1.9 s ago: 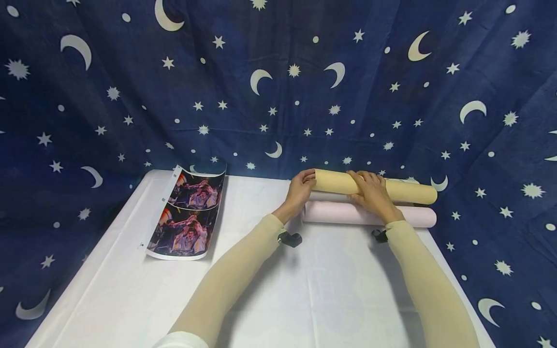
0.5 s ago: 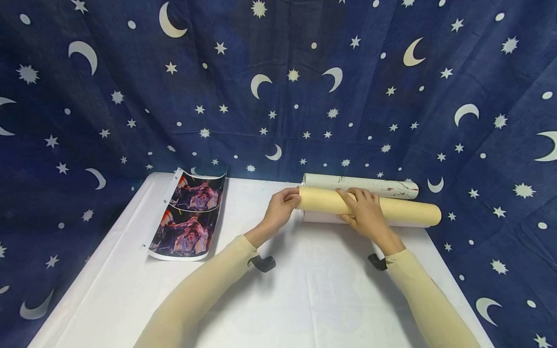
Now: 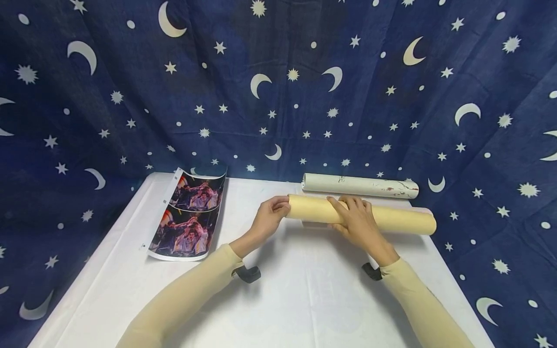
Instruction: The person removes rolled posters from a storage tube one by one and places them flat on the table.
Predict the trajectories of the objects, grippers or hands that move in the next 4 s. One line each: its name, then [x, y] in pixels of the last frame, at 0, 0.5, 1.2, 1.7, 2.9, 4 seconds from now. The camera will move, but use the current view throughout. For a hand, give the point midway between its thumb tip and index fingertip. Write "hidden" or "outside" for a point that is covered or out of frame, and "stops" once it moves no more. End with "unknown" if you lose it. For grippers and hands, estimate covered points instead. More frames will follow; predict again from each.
yellow poster tube: [361, 215] [352, 224] [340, 232] [336, 233] [339, 233] [348, 231]
left hand: [292, 203] [281, 213] [269, 221] [266, 220] [267, 223] [254, 218]
right hand: [331, 213] [321, 222] [308, 230] [305, 232] [309, 231] [319, 229]

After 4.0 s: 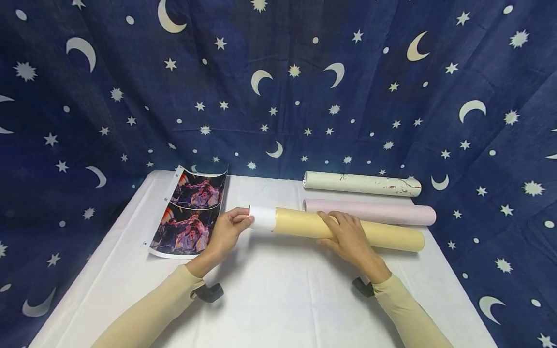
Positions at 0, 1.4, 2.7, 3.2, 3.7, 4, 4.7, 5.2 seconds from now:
yellow poster tube: [350, 230] [363, 225] [373, 223] [377, 224] [381, 224] [386, 224] [379, 233] [375, 226]
poster of group in white shirts: [263, 218] [259, 213] [254, 208] [249, 205] [248, 204] [238, 196] [235, 183] [237, 183]
left hand: [254, 217] [232, 209] [210, 201] [198, 198] [189, 196] [174, 192] [170, 184] [175, 185]
right hand: [320, 228] [334, 223] [345, 221] [348, 221] [353, 220] [359, 220] [351, 231] [348, 226]

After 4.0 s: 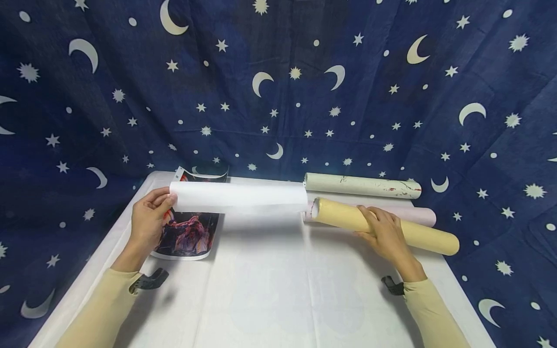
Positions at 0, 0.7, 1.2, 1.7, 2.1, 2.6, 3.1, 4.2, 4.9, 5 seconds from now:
yellow poster tube: [386, 226] [379, 235] [376, 227] [372, 218] stops
pink poster tube: [374, 209] [374, 209] [368, 208] [364, 199] stops
poster of group in white shirts: [238, 197] [236, 184] [238, 185] [240, 186] [243, 188] [262, 192] [282, 195] [288, 209] [293, 215] [293, 216]
left hand: [174, 193] [171, 184] [175, 185] [179, 186] [181, 188] [204, 186] [233, 181] [239, 185] [242, 188] [246, 196]
right hand: [360, 222] [351, 233] [348, 228] [347, 218] [346, 213] [344, 200] [317, 208] [326, 201] [321, 213] [320, 215]

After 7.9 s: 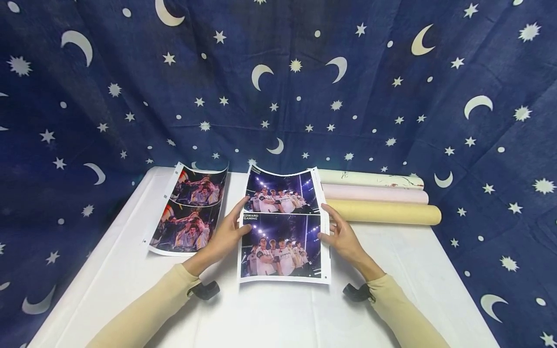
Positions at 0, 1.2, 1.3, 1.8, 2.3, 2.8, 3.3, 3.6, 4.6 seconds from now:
poster of group in white shirts: [284, 218] [266, 203] [263, 202] [261, 200] [259, 200] [260, 203] [261, 206] stops
left hand: [250, 211] [232, 195] [231, 194] [229, 192] [229, 192] [232, 195] [234, 198] [232, 195] [242, 191]
right hand: [323, 221] [303, 203] [302, 203] [298, 201] [297, 202] [296, 204] [291, 207] [290, 206] [307, 201]

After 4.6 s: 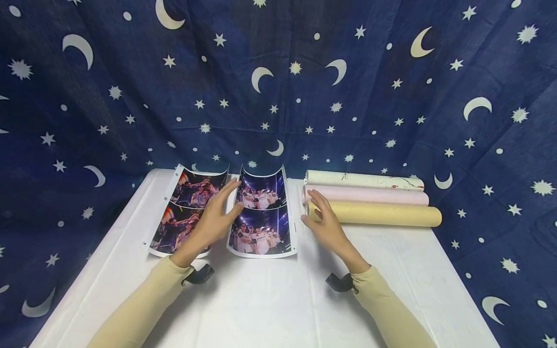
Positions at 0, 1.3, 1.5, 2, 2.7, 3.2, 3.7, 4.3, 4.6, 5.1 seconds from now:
white floral poster tube: [365, 180] [365, 180] [365, 180] [365, 180] [365, 180] [365, 180] [368, 177] [372, 175] stops
left hand: [242, 193] [287, 170] [294, 168] [306, 169] [312, 173] [314, 171] [320, 161] [328, 156] [327, 158] [319, 157]
right hand: [307, 203] [349, 176] [350, 173] [347, 174] [343, 175] [343, 178] [348, 174] [355, 171] [355, 172] [350, 169]

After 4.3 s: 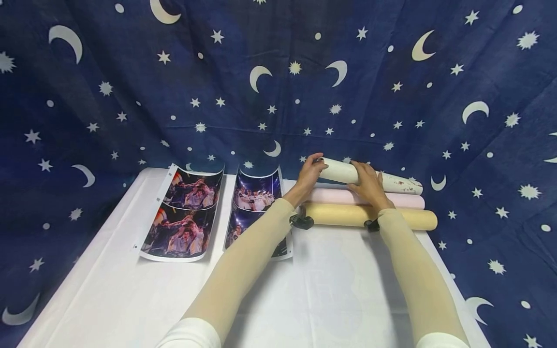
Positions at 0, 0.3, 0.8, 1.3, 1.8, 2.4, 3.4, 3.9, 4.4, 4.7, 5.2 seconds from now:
white floral poster tube: [370, 178] [370, 178] [372, 175] [372, 176] [373, 184] [366, 202] [352, 230] [343, 234] stops
left hand: [327, 158] [326, 160] [317, 159] [308, 163] [303, 173] [293, 194] [281, 222] [278, 227] [274, 227] [269, 232] [267, 229]
right hand: [353, 174] [352, 174] [348, 171] [342, 173] [340, 181] [332, 199] [318, 224] [314, 229] stops

